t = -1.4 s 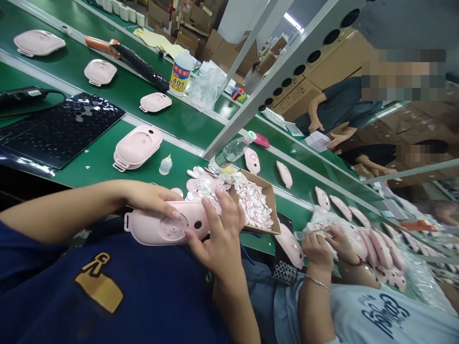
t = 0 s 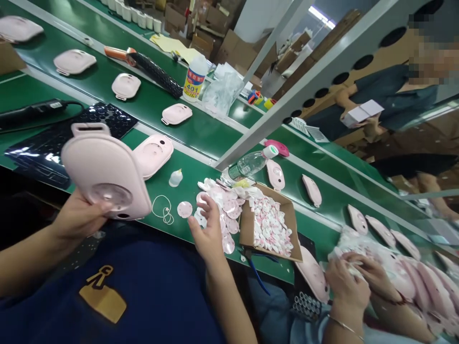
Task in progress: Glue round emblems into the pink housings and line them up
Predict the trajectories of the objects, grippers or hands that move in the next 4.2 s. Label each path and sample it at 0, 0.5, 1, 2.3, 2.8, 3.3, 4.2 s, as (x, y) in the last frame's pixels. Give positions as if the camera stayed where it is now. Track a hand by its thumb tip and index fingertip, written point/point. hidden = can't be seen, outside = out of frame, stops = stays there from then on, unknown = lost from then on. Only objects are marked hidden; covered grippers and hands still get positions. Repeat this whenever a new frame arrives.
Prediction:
pink oval housing: (108, 175) (129, 196) (164, 197) (173, 211) (172, 205) (174, 209) (127, 181)
small glue squeeze bottle: (176, 178) (186, 178) hidden (197, 270) (198, 271) (202, 267) (192, 191)
round pink patterned disc: (111, 196) (128, 198) (165, 210) hidden (171, 229) (173, 227) (131, 191)
left hand: (118, 199)/(116, 171) (122, 207)/(125, 183) (156, 216)/(156, 186) (157, 236)/(169, 206) (161, 238)/(163, 204) (164, 237)/(166, 202) (133, 198)/(128, 169)
right hand: (189, 216)/(202, 195) (179, 182)/(183, 173) unknown

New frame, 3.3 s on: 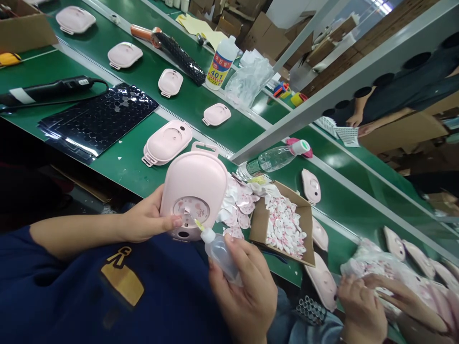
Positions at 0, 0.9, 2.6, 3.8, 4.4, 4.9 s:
pink oval housing: (194, 194) (146, 158) (162, 187) (194, 217) stops
small glue squeeze bottle: (220, 253) (209, 180) (199, 174) stops
round pink patterned disc: (191, 211) (153, 170) (171, 190) (200, 223) stops
left hand: (184, 219)/(185, 186) (156, 177)/(151, 149) (168, 200)/(174, 178) (192, 233)/(200, 204) (194, 235)/(201, 208) (191, 236)/(200, 204)
right hand: (218, 254)/(221, 237) (202, 187)/(212, 178) (279, 215)/(281, 220) (200, 234)/(201, 222) (203, 233)/(204, 222) (208, 237)/(241, 209)

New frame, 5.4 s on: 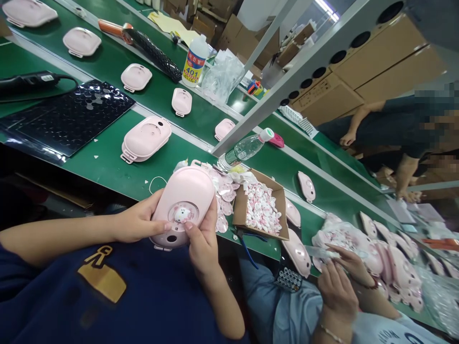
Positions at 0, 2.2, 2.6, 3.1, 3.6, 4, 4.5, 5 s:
pink oval housing: (182, 206) (181, 89) (186, 102) stops
pink oval housing: (224, 129) (224, 129) (208, 96) (256, 34) (154, 172) (160, 180) (173, 189) (178, 194)
round pink patterned disc: hidden hidden hidden hidden hidden (209, 170) (175, 193) (180, 199)
left hand: (174, 223)/(181, 192) (202, 79)/(201, 75) (227, 110)/(229, 105) (194, 52)/(187, 42) (157, 162)/(152, 152) (160, 175)/(161, 152) (172, 194)/(174, 162) (177, 198)/(183, 171)
right hand: (188, 218)/(211, 190) (361, 241)/(374, 237) (338, 248)/(330, 237) (195, 207)/(198, 195) (196, 187)/(198, 180) (208, 175)/(205, 177) (176, 200)/(173, 190) (182, 203)/(177, 203)

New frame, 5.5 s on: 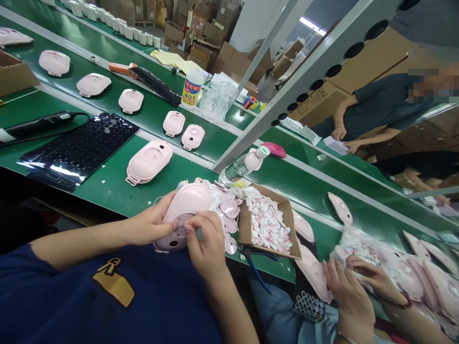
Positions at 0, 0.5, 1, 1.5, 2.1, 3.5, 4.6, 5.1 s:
pink oval housing: (183, 215) (178, 213) (174, 211) (141, 188) (173, 198) (178, 204) (158, 187) (154, 192)
small glue squeeze bottle: hidden hidden hidden (182, 188) (194, 245) (195, 251) (222, 231) (187, 184)
round pink patterned disc: (184, 224) (178, 219) (173, 221) (140, 193) hidden hidden (158, 197) (154, 200)
left hand: (179, 222)/(184, 189) (173, 218)/(177, 183) (168, 224)/(169, 184) (135, 190)/(129, 163) (155, 216)/(151, 180) (156, 224)/(161, 188) (153, 198)/(145, 166) unknown
right hand: (191, 223)/(186, 226) (194, 227)/(206, 202) (175, 227)/(197, 196) (180, 195)/(185, 183) (194, 255)/(199, 230) (198, 259)/(196, 231) (214, 238)/(219, 218) (178, 191)/(193, 175)

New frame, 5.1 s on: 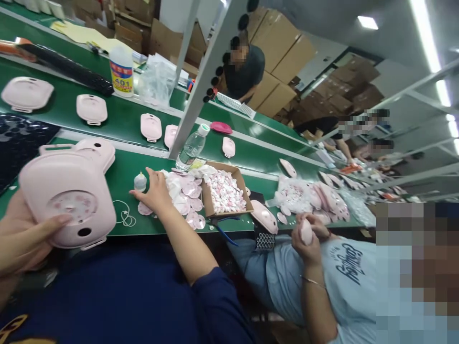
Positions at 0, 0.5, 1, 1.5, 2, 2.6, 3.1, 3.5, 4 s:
pink oval housing: (94, 200) (91, 206) (81, 213) (99, 219) (130, 236) (132, 238) (133, 239) (136, 238) (133, 241)
round pink patterned disc: (97, 209) (93, 214) (83, 220) (100, 227) (132, 237) (137, 237) (137, 243) (138, 245) (135, 248)
small white bunny emblem: hidden hidden hidden hidden (129, 238) (130, 245) (137, 242) (137, 244) (133, 248)
right hand: (133, 191)/(145, 171) (219, 194)/(221, 190) (221, 196)/(223, 192) (226, 194)/(230, 190) (134, 248)/(130, 241) (137, 250)/(126, 247) (147, 247)/(161, 212) (141, 247)/(169, 200) (138, 251)/(168, 203)

